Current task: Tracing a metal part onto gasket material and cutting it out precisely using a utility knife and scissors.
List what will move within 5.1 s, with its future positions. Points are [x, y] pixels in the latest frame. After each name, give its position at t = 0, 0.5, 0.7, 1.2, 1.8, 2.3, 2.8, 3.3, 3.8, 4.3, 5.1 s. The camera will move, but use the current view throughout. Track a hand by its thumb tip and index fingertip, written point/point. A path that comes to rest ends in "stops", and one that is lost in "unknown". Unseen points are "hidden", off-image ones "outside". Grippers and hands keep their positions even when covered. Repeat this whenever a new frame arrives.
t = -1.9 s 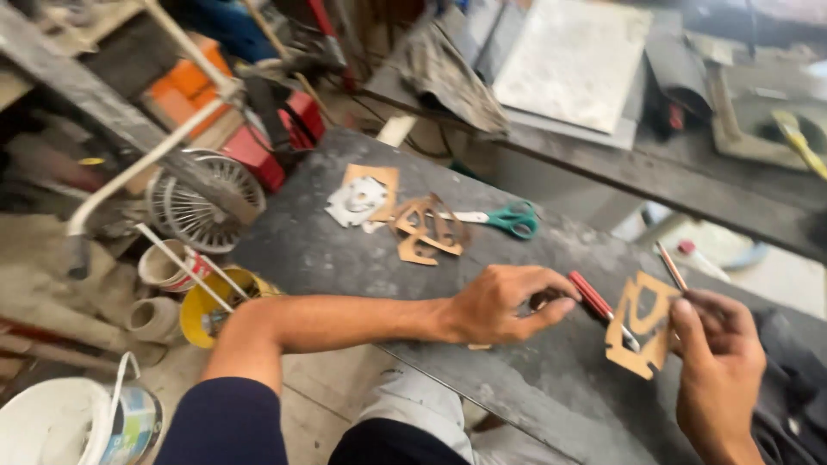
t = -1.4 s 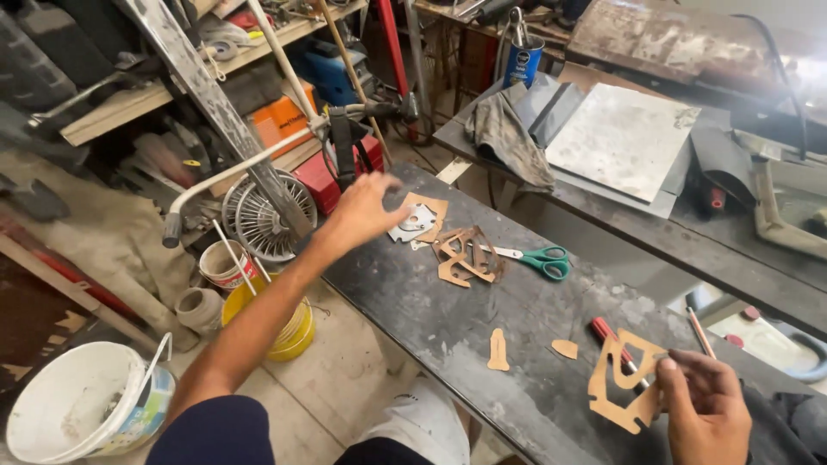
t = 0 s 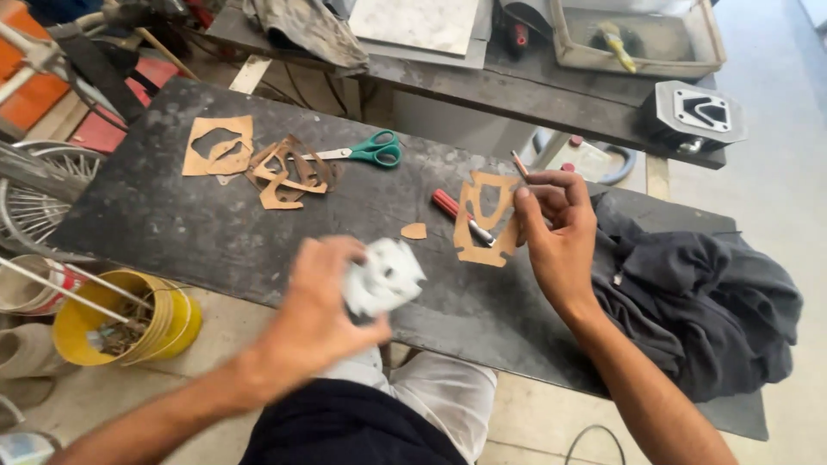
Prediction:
tan paper gasket with notched corners: [490, 217] [454, 235] [429, 286] [425, 272] stops
metal valve plate: [382, 279] [429, 283] stops
left hand: [373, 319]/[363, 264] [428, 329]/[390, 269] [402, 311]/[388, 279] [409, 304]/[403, 282] [415, 319]/[418, 300] [415, 301]/[410, 270] [416, 302]/[420, 280] [425, 323]/[428, 274] [404, 324]/[409, 264] [408, 319]/[408, 255] [399, 313]/[398, 296]
right hand: [524, 189]/[532, 178] [483, 227]/[486, 224] [454, 275]/[456, 272] [450, 268]/[454, 259] [461, 271]/[451, 264] [456, 296]/[457, 267] [457, 295]/[450, 265] [450, 288]/[453, 270] [430, 308]/[418, 280] [428, 305]/[412, 271] [427, 298]/[427, 268]

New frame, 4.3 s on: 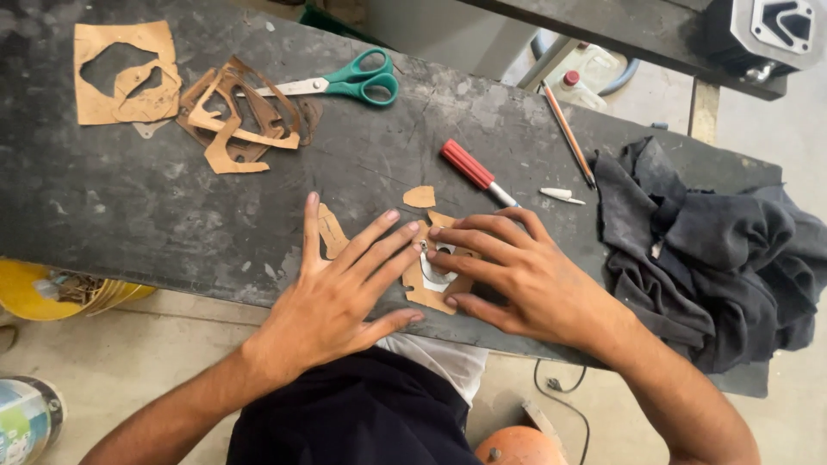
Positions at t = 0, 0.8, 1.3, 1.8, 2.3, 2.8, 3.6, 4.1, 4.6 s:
left hand: [425, 317]/[423, 239] [416, 315]/[413, 292] [442, 347]/[446, 282] [455, 330]/[461, 262] [451, 338]/[454, 280] [461, 341]/[471, 271] [474, 333]/[475, 273] [433, 278]/[451, 259] [447, 361]/[466, 292]
right hand: [450, 301]/[429, 260] [448, 292]/[447, 255] [472, 294]/[472, 251] [487, 303]/[477, 286] [485, 304]/[468, 286] [484, 252]/[482, 227] [483, 260]/[480, 232] [480, 270]/[496, 235] [485, 263]/[472, 220]

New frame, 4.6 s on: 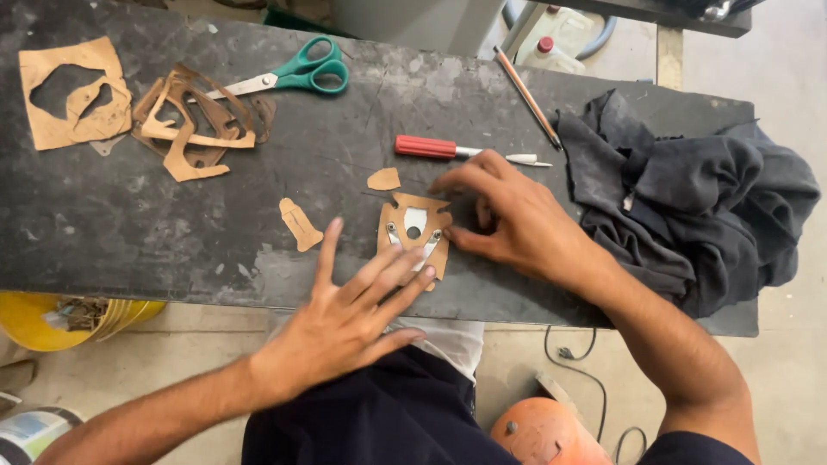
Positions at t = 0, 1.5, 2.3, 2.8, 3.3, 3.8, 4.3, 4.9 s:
left hand: [428, 337]/[435, 267] [388, 280]/[393, 228] [384, 279]/[384, 245] [391, 280]/[381, 247] [383, 281]/[381, 285] [409, 300]/[410, 278] [417, 322]/[411, 279] [385, 237]/[380, 214]
right hand: [452, 236]/[433, 196] [425, 301]/[426, 216] [428, 298]/[403, 239] [428, 294]/[403, 242] [427, 276]/[401, 244] [463, 250]/[404, 242] [459, 214]/[414, 192] [443, 228]/[435, 206]

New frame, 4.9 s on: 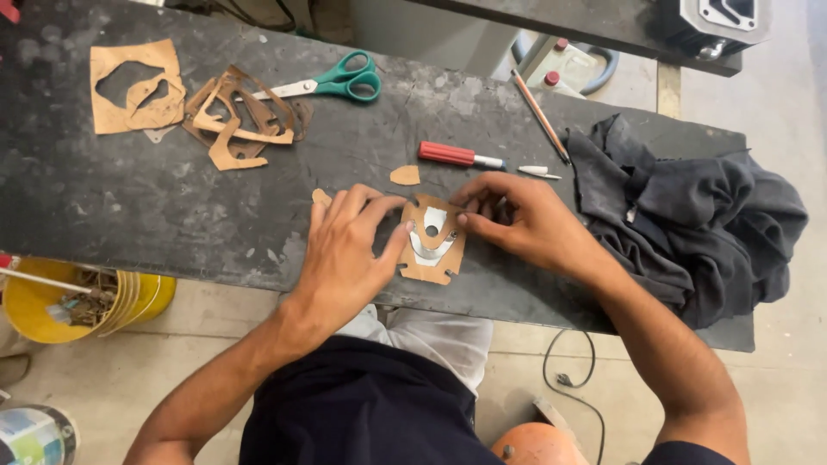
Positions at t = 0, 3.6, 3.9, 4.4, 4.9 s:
tan paper gasket with notched corners: [433, 239] [296, 161] stops
metal valve plate: [433, 238] [433, 238] [433, 238] [441, 251] [452, 242]
left hand: [408, 226]/[404, 206] outside [464, 405]/[500, 357] [430, 292]/[468, 199] [448, 311]/[441, 180]
right hand: [461, 221]/[455, 202] [471, 188]/[464, 176] [483, 173]/[480, 163] [486, 169]/[483, 159] [467, 215]/[435, 204]

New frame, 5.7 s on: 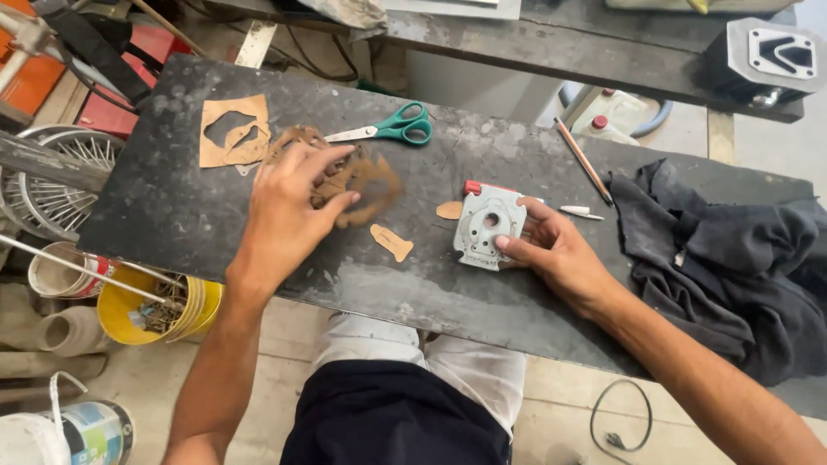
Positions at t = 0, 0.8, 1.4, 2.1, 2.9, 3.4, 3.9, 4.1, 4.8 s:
tan paper gasket with notched corners: [359, 189] [292, 143] [162, 91] [141, 83] [198, 90] [169, 79] [243, 123] [272, 151] [444, 225]
metal valve plate: [490, 226] [488, 234] [490, 228] [530, 248] [537, 239] [537, 242] [538, 244] [537, 242] [531, 254]
left hand: [354, 200]/[350, 152] [268, 124]/[263, 103] [168, 129]/[101, 104] [121, 100]/[78, 87] [168, 91]/[123, 80] [172, 103]/[128, 90] [214, 121]/[166, 96] [249, 139]/[221, 128] [475, 284]/[471, 272]
right hand: [492, 238]/[496, 212] [488, 244]/[489, 214] [497, 243]/[493, 213] [529, 242]/[504, 222] [552, 204]/[491, 216] [547, 205]/[488, 219] [547, 207]/[490, 222] [540, 218]/[489, 219] [514, 258]/[484, 225]

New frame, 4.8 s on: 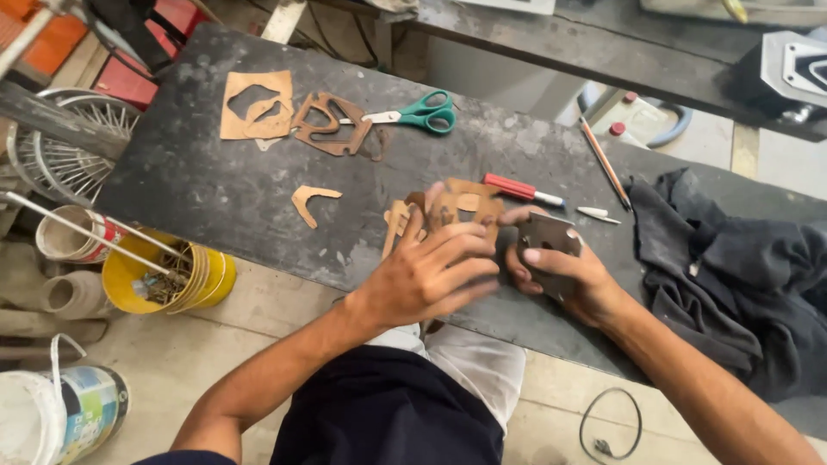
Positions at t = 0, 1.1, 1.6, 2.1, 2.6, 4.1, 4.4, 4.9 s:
tan paper gasket with notched corners: [465, 217] [466, 221] [470, 211] [465, 227] [453, 245] [457, 203] [226, 118] [360, 179]
left hand: [491, 278]/[489, 266] [427, 216]/[434, 214] [390, 208]/[397, 207] [440, 219]/[434, 179] [480, 269]/[485, 252] [403, 237]/[399, 225] [243, 170]/[230, 169] [323, 164]/[307, 159]
right hand: [532, 256]/[503, 221] [519, 267]/[497, 208] [525, 257]/[507, 201] [511, 272]/[488, 217] [504, 285]/[481, 232] [505, 276]/[491, 205] [507, 271]/[494, 202] [509, 271]/[496, 206]

